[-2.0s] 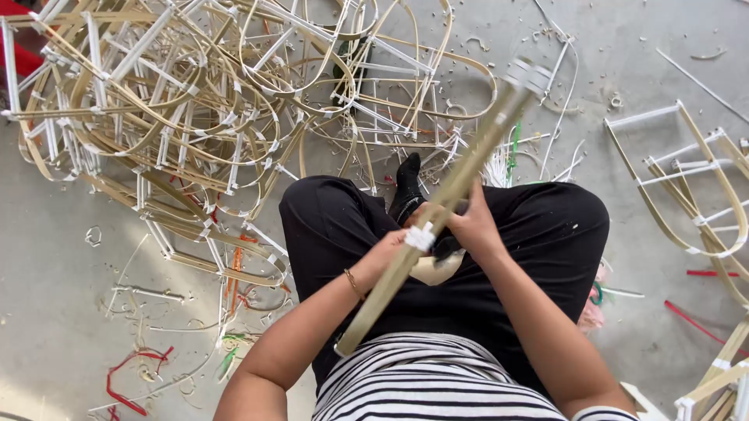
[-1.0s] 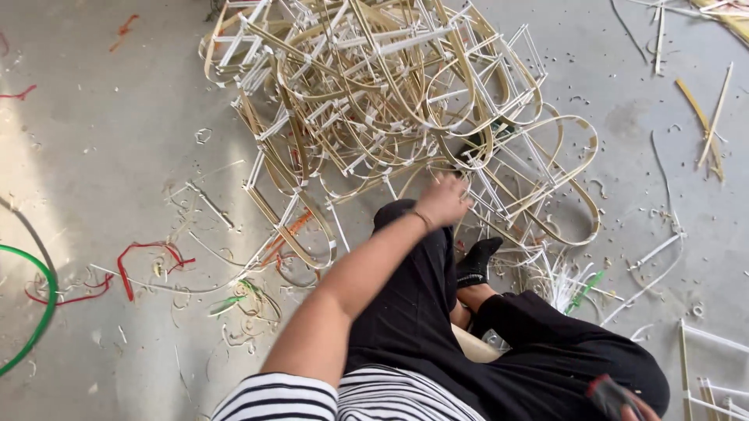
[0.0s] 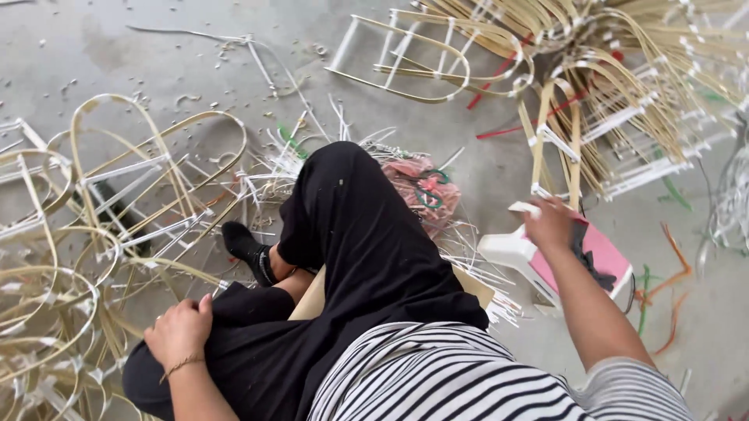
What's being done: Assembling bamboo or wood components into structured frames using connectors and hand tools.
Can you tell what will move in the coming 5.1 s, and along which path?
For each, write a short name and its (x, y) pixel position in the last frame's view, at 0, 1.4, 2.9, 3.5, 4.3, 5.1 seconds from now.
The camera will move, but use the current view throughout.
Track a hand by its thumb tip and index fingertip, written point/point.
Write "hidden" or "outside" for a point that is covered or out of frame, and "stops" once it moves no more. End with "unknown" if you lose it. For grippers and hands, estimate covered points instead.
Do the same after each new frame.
U-shaped bamboo frame with white crossbars: (557, 146) (377, 110) (152, 280) (148, 281) (183, 289) (143, 356)
left hand: (209, 297)/(195, 309) (206, 306)/(192, 320) (242, 295)/(250, 277) (224, 310)/(227, 296) (248, 332)/(232, 326) (194, 318)/(210, 317)
right hand: (524, 213)/(529, 201) (415, 174)/(407, 165) (297, 325)/(285, 328) (299, 300)/(279, 281) (315, 274)/(304, 260) (320, 355)/(305, 336)

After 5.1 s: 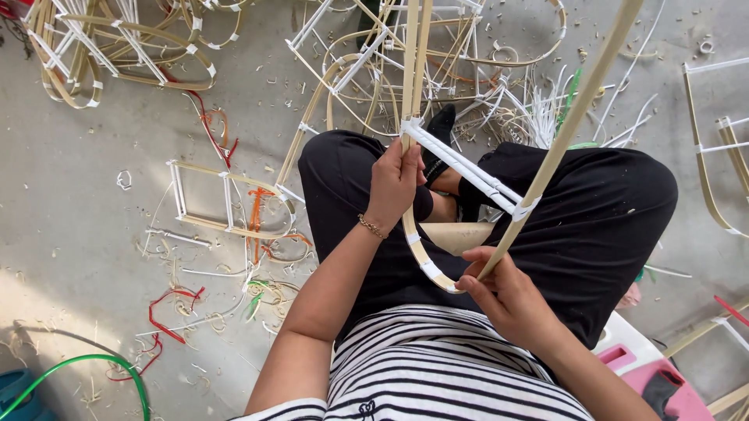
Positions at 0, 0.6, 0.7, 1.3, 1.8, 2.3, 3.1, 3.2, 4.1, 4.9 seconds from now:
U-shaped bamboo frame with white crossbars: (474, 158) (524, 160) (529, 159) (533, 188) (515, 191) (491, 194) hidden hidden hidden hidden
U-shaped bamboo frame with white crossbars: (720, 146) (720, 146) (720, 146) (720, 146) (720, 146) (720, 146) (720, 146) (720, 146) (720, 146) (568, 115)
left hand: (418, 147)/(419, 158) (438, 195)/(443, 170) (438, 198)/(443, 174) (440, 191)/(452, 151) (445, 81)/(480, 61) (418, 83)/(454, 63) (265, 21)/(220, 10) (328, 88)/(315, 71) (339, 170)/(329, 154) (459, 111)/(496, 110)
right hand: (467, 281)/(468, 255) (505, 238)/(497, 210) (508, 238)/(501, 206) (646, 187)/(623, 164) (593, 237)/(596, 196) (553, 255)/(575, 195) (615, 213)/(633, 174) (636, 204)/(648, 171) (676, 185)/(692, 179) (689, 199)/(655, 172)

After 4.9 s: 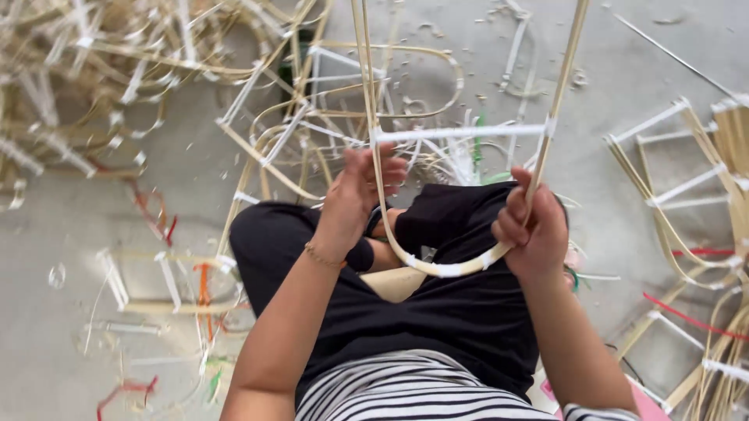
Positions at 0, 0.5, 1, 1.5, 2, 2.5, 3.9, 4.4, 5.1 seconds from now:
U-shaped bamboo frame with white crossbars: (462, 131) (432, 166) (438, 180) (432, 215) (423, 232) (426, 231) (410, 180) (456, 158) (289, 63)
left hand: (343, 152)/(381, 143) (315, 182)/(342, 211) (332, 201)/(351, 233) (354, 196)/(358, 158) (331, 183)/(352, 161) (313, 188)/(340, 171) (248, 126)/(293, 105) (385, 199)/(396, 178) (203, 93)/(176, 76)
right hand: (546, 192)/(519, 173) (486, 247)/(474, 219) (492, 185)/(506, 131) (512, 190)/(500, 151) (493, 228)/(487, 194) (481, 249)/(483, 208) (503, 188)/(465, 175) (539, 245)/(504, 187) (586, 135)/(554, 125)

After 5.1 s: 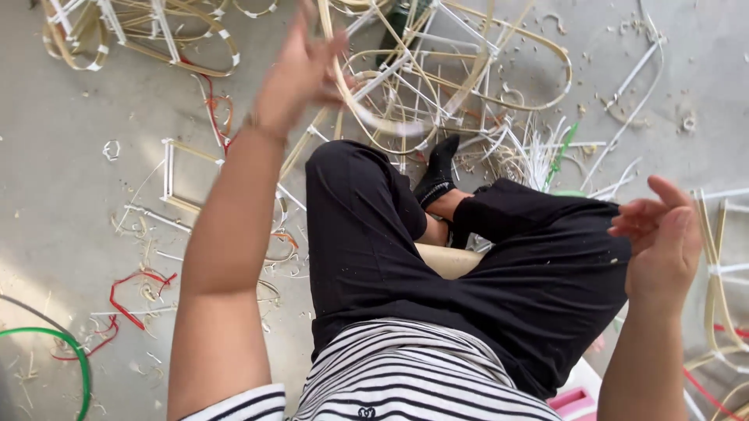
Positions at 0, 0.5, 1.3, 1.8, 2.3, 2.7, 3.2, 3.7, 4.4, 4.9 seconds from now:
U-shaped bamboo frame with white crossbars: (410, 41) outside hidden hidden hidden hidden hidden hidden hidden hidden
left hand: (340, 35)/(316, 11) (393, 150)/(378, 155) (415, 161)/(402, 165) (415, 169)/(403, 170) (413, 171)/(404, 163) (413, 167)/(405, 158) (420, 171)/(414, 168) (419, 161)/(417, 158) (434, 151)/(429, 140) (590, 369)/(596, 363)
right hand: (688, 214)/(653, 194) (604, 226)/(603, 211) (564, 252)/(579, 238) (553, 303)/(578, 281) (502, 288)/(514, 267) (516, 283)/(527, 267) (508, 289)/(518, 274) (533, 281)/(543, 268) (490, 252)/(493, 240) (586, 230)/(591, 208)

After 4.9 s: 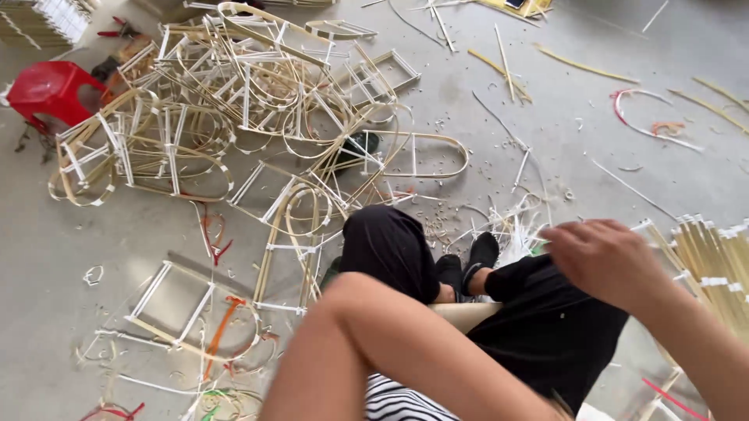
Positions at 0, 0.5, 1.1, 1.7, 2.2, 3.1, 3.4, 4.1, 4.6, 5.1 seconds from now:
bundle of bamboo frames tied with red strap: (716, 269) (716, 269) (716, 269) (716, 269) outside (672, 260) stops
U-shaped bamboo frame with white crossbars: hidden hidden hidden hidden hidden hidden hidden (725, 289) (633, 245) (650, 228)
right hand: (548, 256)/(545, 237) (529, 273)/(520, 258) (394, 355)/(382, 346) (644, 325)/(676, 327) (690, 300)/outside (541, 267)/(572, 249) (608, 309)/(629, 305) outside/(710, 351) (714, 348)/(661, 338) (674, 330)/(660, 316)

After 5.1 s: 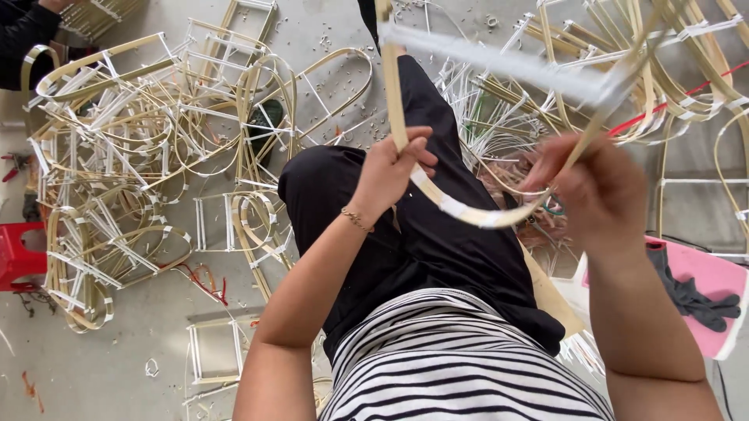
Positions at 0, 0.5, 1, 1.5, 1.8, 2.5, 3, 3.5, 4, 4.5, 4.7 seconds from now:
U-shaped bamboo frame with white crossbars: (503, 68) (574, 80) (455, 96) (437, 114) (429, 107) (418, 138) (430, 140) (412, 167) (404, 184) (395, 178) (390, 174)
left hand: (423, 143)/(430, 132) (446, 190)/(428, 162) (389, 150)/(373, 116) (362, 139)/(366, 127) (342, 134)/(349, 122) (326, 150)/(338, 152) (337, 162)/(346, 157) (343, 180)/(347, 172) (338, 159)/(327, 143) (314, 134)/(304, 115) (306, 131)/(305, 117)
right hand: (564, 173)/(551, 162) (582, 117)/(575, 85) (521, 145)/(518, 114) (499, 174)/(501, 137) (494, 180)/(491, 145) (496, 182)/(495, 155) (513, 176)/(509, 151) (513, 85)/(467, 84) (471, 92)/(449, 125) (470, 103)/(454, 132) (467, 146)/(452, 158)

